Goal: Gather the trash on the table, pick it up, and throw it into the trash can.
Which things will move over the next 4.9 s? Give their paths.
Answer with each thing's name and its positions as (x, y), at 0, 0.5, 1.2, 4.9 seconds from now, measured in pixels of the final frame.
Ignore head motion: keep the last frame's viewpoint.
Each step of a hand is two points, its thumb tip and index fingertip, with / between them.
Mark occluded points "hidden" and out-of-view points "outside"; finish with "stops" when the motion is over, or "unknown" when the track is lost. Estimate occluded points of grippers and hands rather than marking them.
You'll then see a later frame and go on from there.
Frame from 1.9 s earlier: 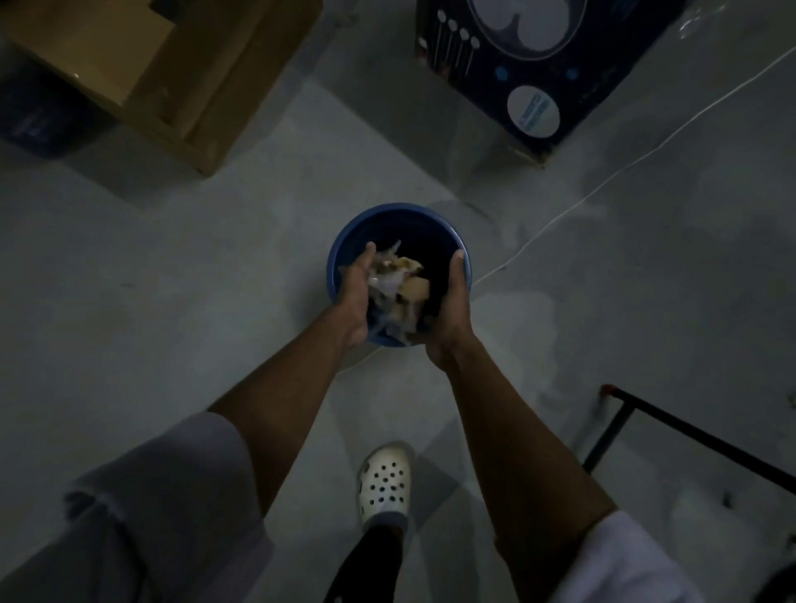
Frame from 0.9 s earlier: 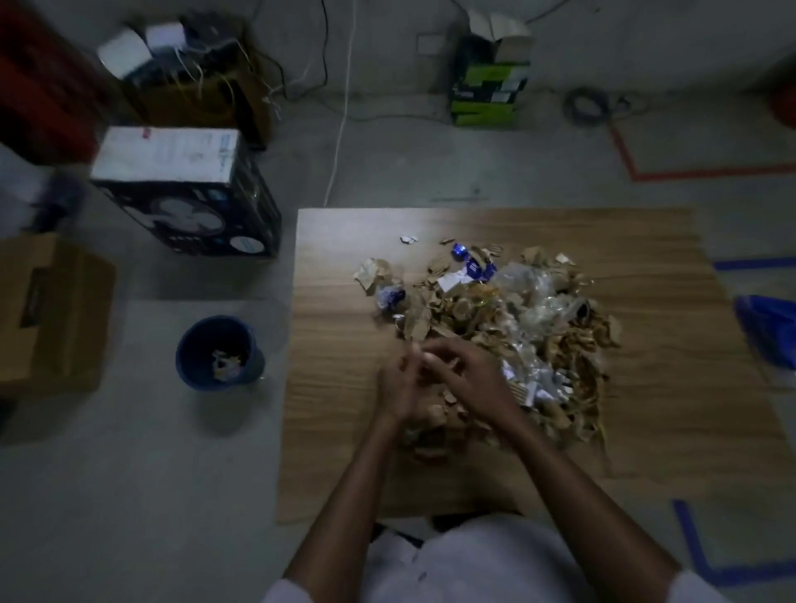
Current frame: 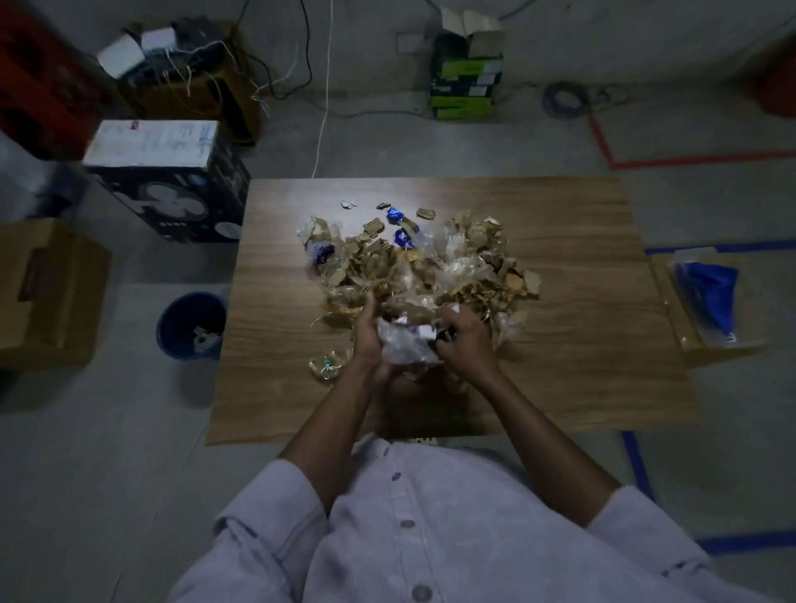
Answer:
bunch of cardboard and wrapper scraps: (410, 338) (431, 319) (431, 294) hidden
left hand: (377, 294)/(411, 312) (411, 301)/(410, 308) (408, 274)/(436, 280) unknown
right hand: (438, 344)/(433, 320) (437, 325)/(454, 298) (432, 283)/(443, 275) unknown

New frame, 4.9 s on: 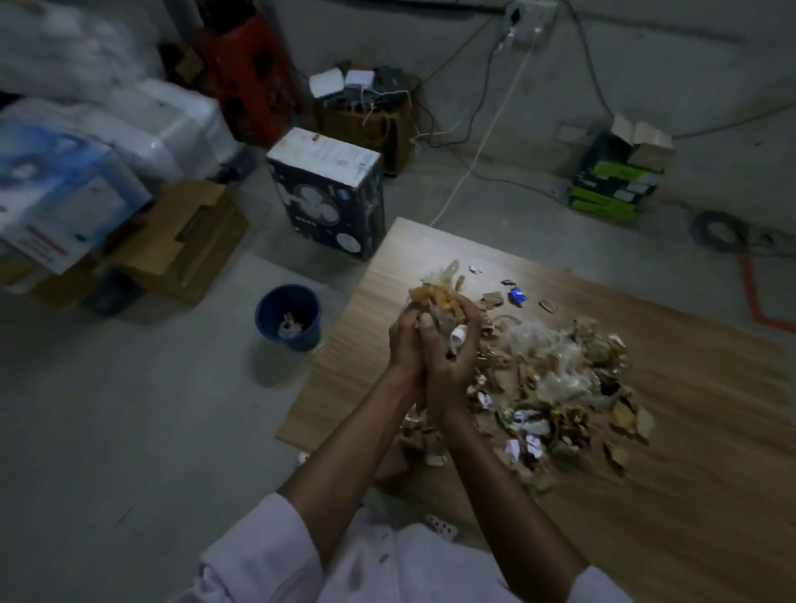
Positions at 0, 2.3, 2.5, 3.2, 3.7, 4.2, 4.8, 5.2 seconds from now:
bunch of cardboard and plastic scraps: (541, 379) (541, 379) (541, 379) (541, 379) (503, 365) (512, 381) (516, 365) (524, 365)

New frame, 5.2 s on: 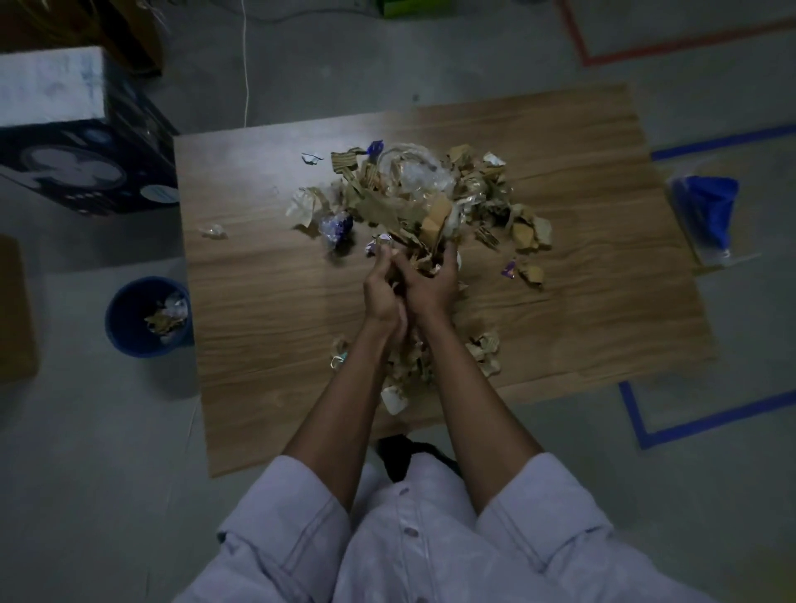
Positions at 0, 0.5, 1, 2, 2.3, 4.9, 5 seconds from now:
bunch of cardboard and plastic scraps: (414, 249) (388, 273) (422, 256) (415, 253) (411, 256) (159, 317) (159, 317)
left hand: (387, 250)/(413, 253) (334, 211)/(339, 199) (405, 233)/(428, 247) (364, 252)/(410, 250) (409, 216)/(417, 216) (60, 303)/(86, 308) (54, 289)/(81, 292)
right hand: (391, 251)/(441, 246) (411, 299)/(413, 265) (409, 297)/(424, 234) (424, 255)/(413, 245) (407, 252)/(388, 239) unknown

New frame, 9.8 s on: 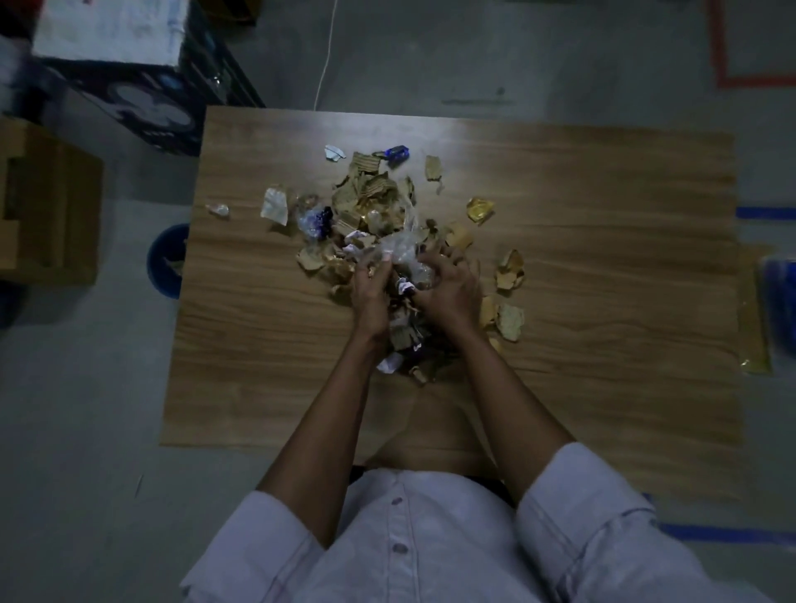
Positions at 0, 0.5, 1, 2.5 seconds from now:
bunch of cardboard and plastic scraps: (400, 267) (400, 281) (396, 295) (421, 290)
left hand: (392, 257)/(386, 261) (409, 261)/(413, 256) (399, 301)/(413, 284) (439, 274)/(417, 281)
right hand: (407, 289)/(417, 261) (384, 300)/(407, 262) (382, 314)/(398, 244) (400, 292)/(424, 269)

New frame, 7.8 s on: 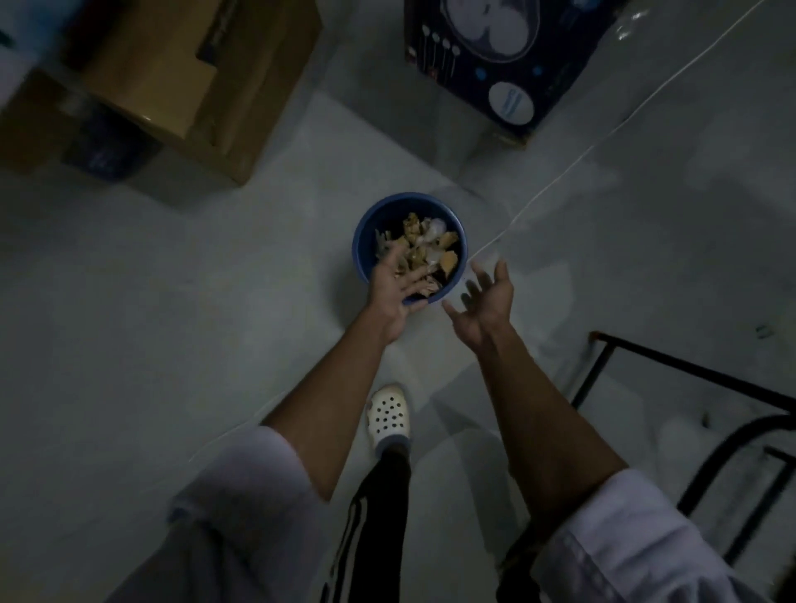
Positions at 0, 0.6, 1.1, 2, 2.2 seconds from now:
left hand: (402, 246)/(412, 253) outside outside outside outside
right hand: (494, 261)/(469, 265) outside outside outside outside

